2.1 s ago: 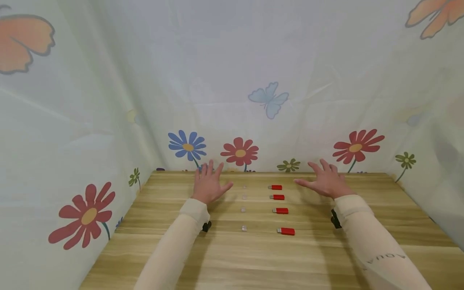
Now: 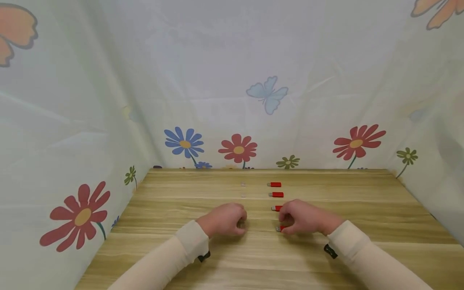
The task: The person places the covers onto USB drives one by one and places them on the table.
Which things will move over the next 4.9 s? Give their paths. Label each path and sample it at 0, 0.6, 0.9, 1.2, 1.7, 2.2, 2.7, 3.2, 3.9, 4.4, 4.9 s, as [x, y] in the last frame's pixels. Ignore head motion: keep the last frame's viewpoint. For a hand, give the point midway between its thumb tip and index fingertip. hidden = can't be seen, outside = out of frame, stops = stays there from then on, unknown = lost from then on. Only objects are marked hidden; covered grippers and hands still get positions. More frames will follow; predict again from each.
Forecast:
red USB drive: [283, 230] [285, 229] [284, 229] [284, 229] [284, 229] [283, 228] [284, 227] [284, 222] [281, 220] [279, 219] [277, 220]
clear USB cap: hidden hidden hidden hidden hidden hidden hidden hidden [248, 217] [255, 218] [261, 220]
left hand: [246, 225] [245, 225] [244, 225] [244, 224] [243, 225] [243, 225] [243, 224] [246, 221] [251, 217] [258, 217] [263, 218]

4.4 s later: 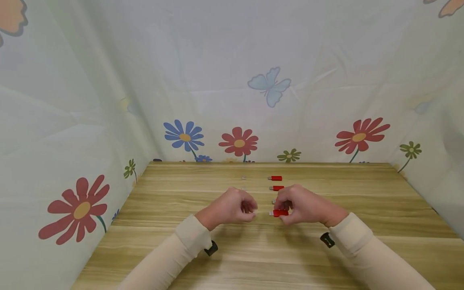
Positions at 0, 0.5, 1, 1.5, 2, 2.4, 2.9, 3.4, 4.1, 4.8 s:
clear USB cap: [255, 212] [261, 213] [263, 213] [264, 214] [264, 214] [265, 215] [265, 216] [264, 215] [266, 212] [266, 215]
left hand: [259, 211] [264, 212] [266, 213] stops

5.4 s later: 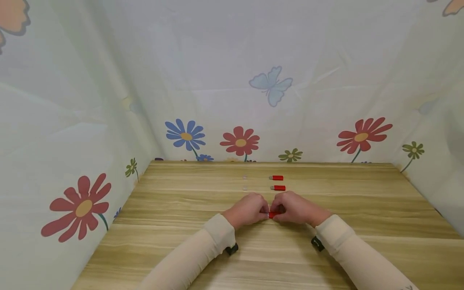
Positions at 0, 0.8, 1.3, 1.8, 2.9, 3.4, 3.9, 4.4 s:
left hand: [271, 215] [270, 216] [260, 201] [250, 195] [243, 198] stops
right hand: [275, 214] [275, 214] [276, 205] [282, 199] stops

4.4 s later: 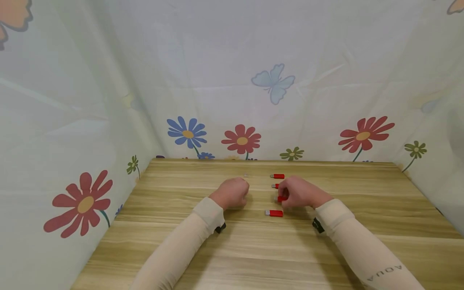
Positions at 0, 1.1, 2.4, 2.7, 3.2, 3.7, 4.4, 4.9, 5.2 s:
red USB drive: [281, 198] [279, 195] [273, 196] stops
clear USB cap: hidden [251, 192] [258, 196] [259, 196] [260, 197] stops
left hand: [245, 196] [255, 193] [262, 196] stops
right hand: [284, 200] [280, 197] [274, 198] stops

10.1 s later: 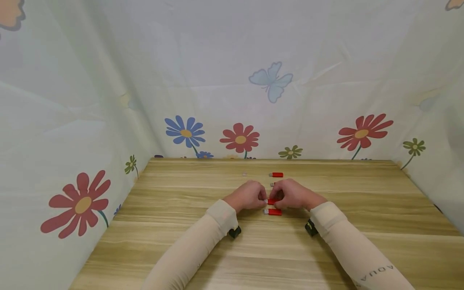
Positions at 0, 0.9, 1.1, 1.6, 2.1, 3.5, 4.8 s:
left hand: [269, 201] [252, 179] [246, 182] [245, 182] [246, 183] [238, 187] [248, 191]
right hand: [276, 200] [282, 183] [282, 182] [281, 184] [281, 184] [285, 188] [279, 193]

